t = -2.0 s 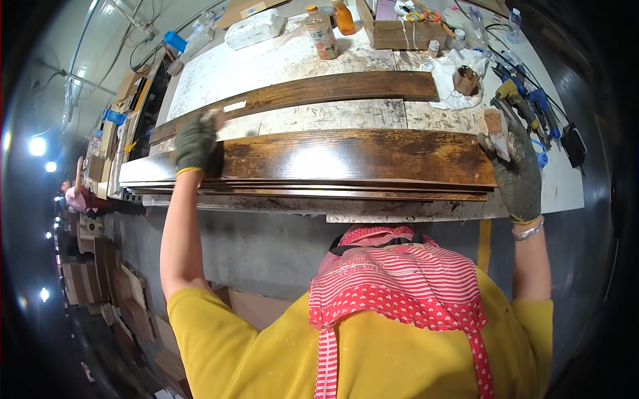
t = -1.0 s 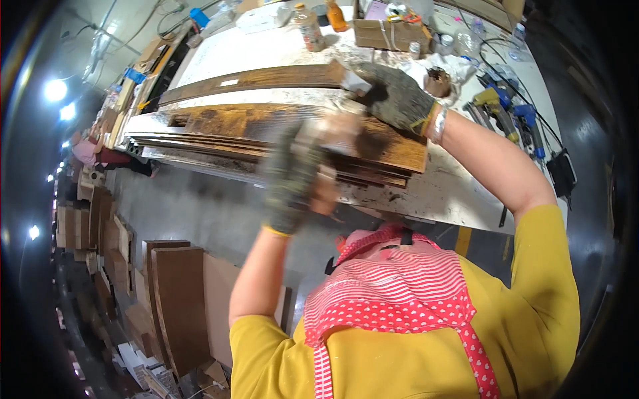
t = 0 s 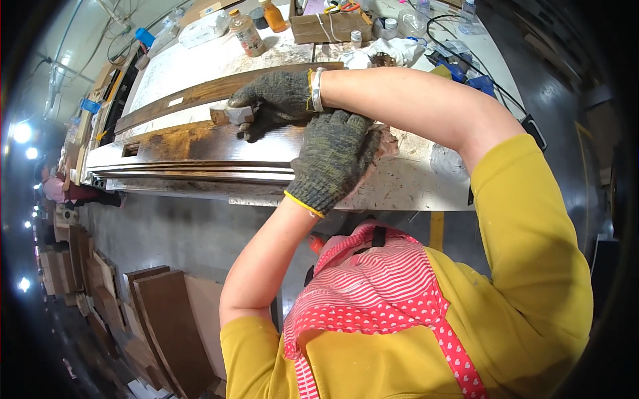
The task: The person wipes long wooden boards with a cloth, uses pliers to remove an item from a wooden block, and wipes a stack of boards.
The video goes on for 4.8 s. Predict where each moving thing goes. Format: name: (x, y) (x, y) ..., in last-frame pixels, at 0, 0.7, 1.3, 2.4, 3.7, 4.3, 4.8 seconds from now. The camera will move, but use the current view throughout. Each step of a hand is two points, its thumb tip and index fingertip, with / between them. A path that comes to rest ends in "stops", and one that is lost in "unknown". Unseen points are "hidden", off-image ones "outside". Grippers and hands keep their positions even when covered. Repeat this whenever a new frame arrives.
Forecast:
stained white cloth: (379, 145) (406, 185) (266, 166) (117, 169) (114, 150) (114, 180) (112, 173)
small folded sandpaper piece: (231, 116) (238, 113) (254, 95) (275, 92) (316, 91) (315, 86) (294, 84)
left hand: (370, 143)/(375, 122) (385, 193)/(398, 164) (251, 134)/(243, 129) (145, 147)/(139, 147) (145, 134)/(141, 135) (129, 156)/(127, 156) (132, 157)/(129, 155)
right hand: (231, 103)/(232, 118) (240, 97)/(237, 113) (264, 85)/(256, 90) (272, 89)/(282, 81) (328, 110)/(316, 88) (330, 106)/(322, 85) (300, 98)/(301, 80)

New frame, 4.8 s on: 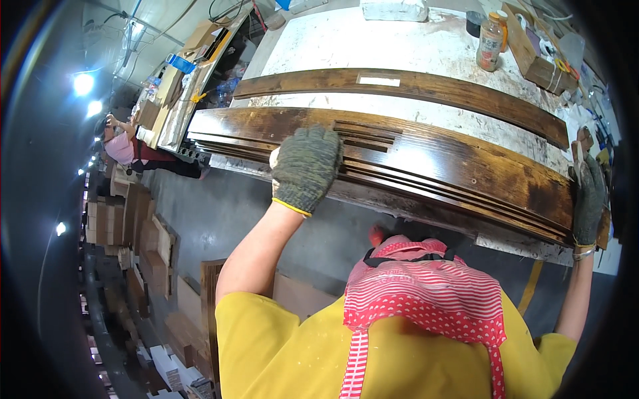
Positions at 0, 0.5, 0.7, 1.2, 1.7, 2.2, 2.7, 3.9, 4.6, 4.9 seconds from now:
stained white cloth: (277, 160) (273, 127) (279, 126) (275, 147) (272, 169) (304, 168) (284, 163) (304, 183) (239, 163) (231, 156)
small folded sandpaper piece: (578, 157) (500, 127) (501, 128) (497, 131) (490, 132) (485, 131) (486, 133) (492, 133) (455, 104) (467, 111)
left hand: (331, 144)/(322, 140) (324, 147)/(319, 139) (329, 151)/(327, 140) (276, 133)/(267, 123) (279, 146)/(277, 137) (309, 165)/(302, 153) (290, 157)/(289, 142) (308, 145)/(302, 138) (248, 149)/(254, 128) (237, 142)/(235, 128)
right hand: (583, 175)/(584, 157) (506, 138)/(507, 122) (508, 143)/(509, 126) (503, 143)/(503, 128) (498, 146)/(498, 131) (493, 144)/(493, 128) (494, 145)/(494, 130) (501, 146)/(500, 130) (460, 115)/(463, 100) (470, 121)/(474, 107)

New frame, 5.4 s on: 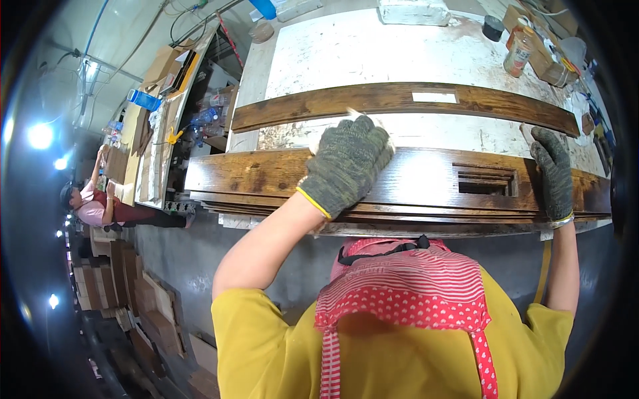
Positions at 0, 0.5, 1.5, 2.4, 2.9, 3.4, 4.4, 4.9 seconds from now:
stained white cloth: (367, 148) (326, 162) (194, 178) (203, 174) (204, 177) (200, 181) (198, 147) (193, 181)
small folded sandpaper piece: (528, 137) (534, 143) (532, 123) (216, 147) (234, 143) (273, 134) (463, 103) (475, 123)
left hand: (359, 160)/(370, 140) (327, 155)/(330, 136) (198, 163)/(193, 160) (193, 163)/(191, 161) (188, 162)/(187, 165) (185, 165)/(185, 169) (211, 159)/(209, 143) (228, 188)/(227, 179)
right hand: (537, 151)/(536, 137) (540, 155)/(539, 141) (538, 137)/(533, 122) (223, 148)/(214, 143) (240, 138)/(232, 140) (280, 131)/(270, 132) (469, 113)/(464, 99) (481, 131)/(479, 115)

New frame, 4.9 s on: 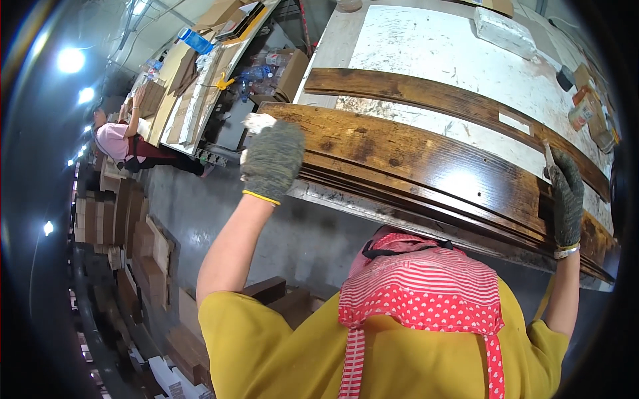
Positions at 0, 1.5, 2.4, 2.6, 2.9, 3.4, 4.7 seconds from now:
stained white cloth: (258, 130) (252, 119) (415, 159) (462, 177) (386, 244) (382, 232) (479, 233)
small folded sandpaper piece: (549, 160) (543, 158) (538, 152) (549, 144) (559, 142) (550, 150) (597, 182)
left hand: (298, 149)/(299, 138) (254, 94)/(254, 92) (449, 200)/(463, 182) (473, 220)/(487, 207) (393, 228)/(392, 217) (398, 210)/(393, 208) (451, 225)/(479, 202)
right hand: (553, 168)/(552, 154) (549, 170)/(547, 157) (544, 170)/(541, 150) (559, 159)/(552, 142) (572, 150)/(564, 138) (560, 157)/(555, 144) (602, 192)/(597, 177)

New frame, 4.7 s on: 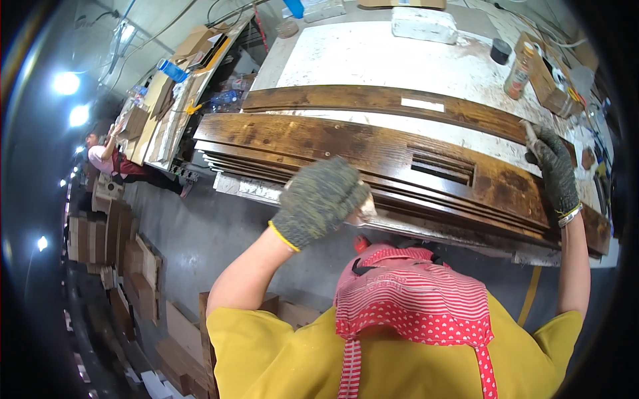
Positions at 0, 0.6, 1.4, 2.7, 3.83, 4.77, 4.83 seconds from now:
stained white cloth: (359, 205) (259, 169) (254, 170) (291, 176) (281, 183) (258, 184) (258, 182)
small folded sandpaper piece: (529, 135) (295, 104) (305, 115) (387, 129) (452, 146) (589, 191) (596, 179)
left hand: (329, 200)/(348, 175) (243, 146)/(244, 138) (239, 149)/(240, 139) (297, 132)/(289, 131) (281, 129)/(268, 132) (258, 132)/(245, 127) (256, 134)/(243, 128)
right hand: (536, 142)/(530, 130) (304, 104)/(295, 98) (316, 111)/(304, 108) (399, 128)/(386, 123) (462, 145)/(451, 139) (593, 196)/(589, 185) (603, 187)/(600, 175)

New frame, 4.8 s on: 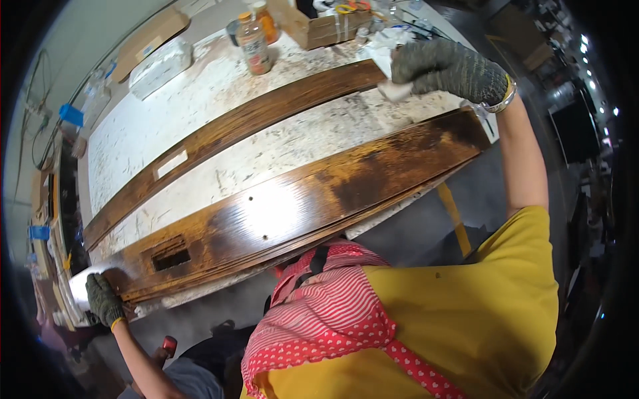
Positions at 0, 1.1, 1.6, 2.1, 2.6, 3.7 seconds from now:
stained white cloth: (127, 307) (159, 258) (140, 267) (146, 276) (168, 213) (125, 200)
small folded sandpaper piece: (394, 90) (455, 86) (442, 92) (424, 100) (400, 111) (374, 85)
long slotted wooden board: (192, 152) (192, 152) (192, 152) (192, 152) (187, 153) (152, 147)
left hand: (99, 277)/(92, 277) (129, 244)/(127, 243) (119, 248)/(114, 249) (141, 255)/(137, 250) (174, 183)/(175, 176) (138, 167)/(135, 162)
right hand: (414, 90)/(400, 79) (471, 102)/(467, 87) (436, 98)/(431, 83) unknown

